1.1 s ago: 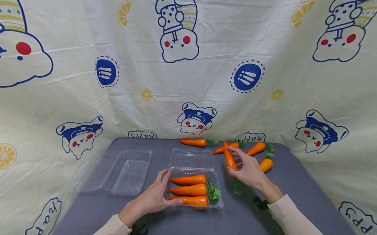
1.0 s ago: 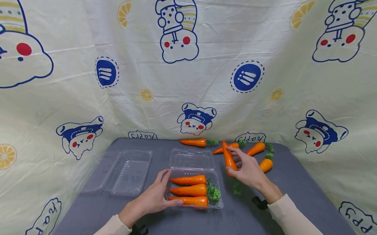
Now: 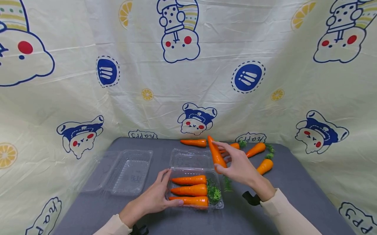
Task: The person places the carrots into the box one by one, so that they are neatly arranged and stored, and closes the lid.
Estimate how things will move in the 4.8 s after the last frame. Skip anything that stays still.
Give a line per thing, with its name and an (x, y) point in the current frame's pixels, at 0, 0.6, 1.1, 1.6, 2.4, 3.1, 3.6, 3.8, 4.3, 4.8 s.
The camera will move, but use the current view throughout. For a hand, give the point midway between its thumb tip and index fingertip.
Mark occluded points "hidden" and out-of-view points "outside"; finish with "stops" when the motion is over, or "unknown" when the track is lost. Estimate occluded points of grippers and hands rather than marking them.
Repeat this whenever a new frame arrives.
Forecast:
thick orange toy carrot: (217, 157) (205, 158) (199, 158) (196, 167) (193, 177) (189, 187) (189, 190) (189, 190) stops
right hand: (220, 153) (209, 156) (202, 155) (199, 163) (196, 177) (195, 188) (196, 191) stops

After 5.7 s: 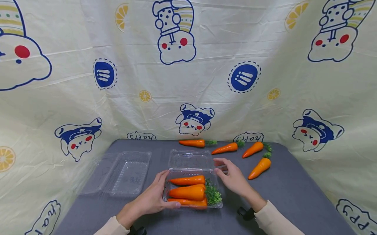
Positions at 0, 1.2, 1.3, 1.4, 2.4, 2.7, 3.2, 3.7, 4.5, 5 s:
left hand: (182, 184) (177, 172) (177, 172) (177, 171) (174, 169) (174, 170) (174, 173) (173, 176) (175, 187) (176, 189)
right hand: (219, 164) (221, 170) (221, 170) (221, 170) (221, 170) (221, 171) (224, 180) (224, 186) (225, 192) (225, 199)

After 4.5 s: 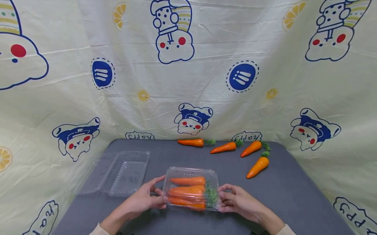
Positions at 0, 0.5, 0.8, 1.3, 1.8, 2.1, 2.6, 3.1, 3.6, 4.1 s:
thick orange toy carrot: (190, 192) (191, 192) (191, 191) (191, 191) (192, 189) (192, 188) (192, 187) (193, 187) (193, 186) (192, 182)
clear plastic clamshell box: (191, 189) (192, 189) (192, 188) (192, 187) (193, 186) (194, 185) (194, 184) (194, 184) (194, 183) (192, 178)
left hand: (174, 186) (174, 188) (174, 191) (175, 194) (176, 194) (177, 193) (176, 183) (205, 190) (206, 190) (203, 184)
right hand: (223, 191) (224, 198) (224, 198) (224, 197) (225, 194) (225, 193) (226, 190) (227, 188) (225, 187) (219, 181)

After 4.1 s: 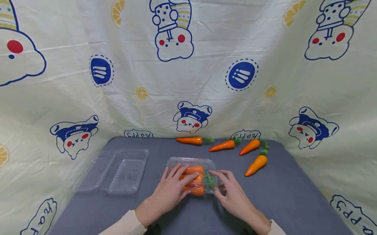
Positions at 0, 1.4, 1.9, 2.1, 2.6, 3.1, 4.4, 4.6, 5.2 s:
thick orange toy carrot: (191, 180) (176, 147) (171, 143) (171, 143) (169, 142) (168, 145) stops
clear plastic clamshell box: (191, 176) (177, 149) (171, 146) (170, 146) stops
clear plastic clamshell box: (114, 171) (114, 171) (114, 171) (114, 171) (114, 171) (114, 171) (126, 180) (133, 181) (158, 183)
left hand: (201, 182) (181, 149) (177, 145) (176, 145) (172, 145) (156, 158) (169, 186) (178, 189) (202, 196)
right hand: (217, 179) (192, 149) (189, 149) (189, 149) (188, 150) (189, 153) (191, 158) (190, 162) (198, 171)

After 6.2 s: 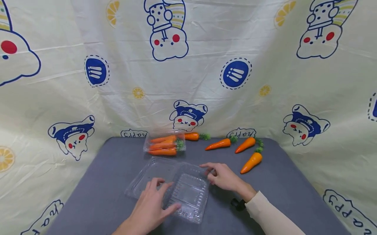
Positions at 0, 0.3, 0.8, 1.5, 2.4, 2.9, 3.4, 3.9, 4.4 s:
clear plastic clamshell box: (171, 186) (176, 187) (174, 186) (176, 178) (184, 169) (186, 169) (190, 168) stops
left hand: (183, 192) (156, 181) (150, 173) (158, 152) (175, 169) (180, 182) (179, 182) stops
right hand: (211, 170) (211, 169) (211, 169) (213, 168) (222, 174) (220, 177) (238, 163) (255, 163) (251, 162)

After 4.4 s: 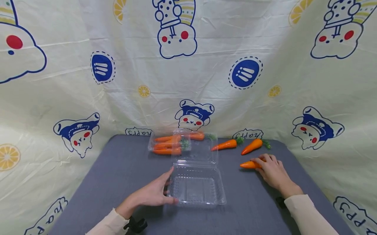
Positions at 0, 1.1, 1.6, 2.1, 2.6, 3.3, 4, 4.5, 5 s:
yellow-orange toy carrot: (254, 164) (219, 148) (197, 161) (195, 174) (194, 178) (195, 178) (196, 181) stops
right hand: (257, 165) (222, 147) (202, 161) (204, 174) (207, 180) (209, 179) (229, 161) (255, 148) (258, 150)

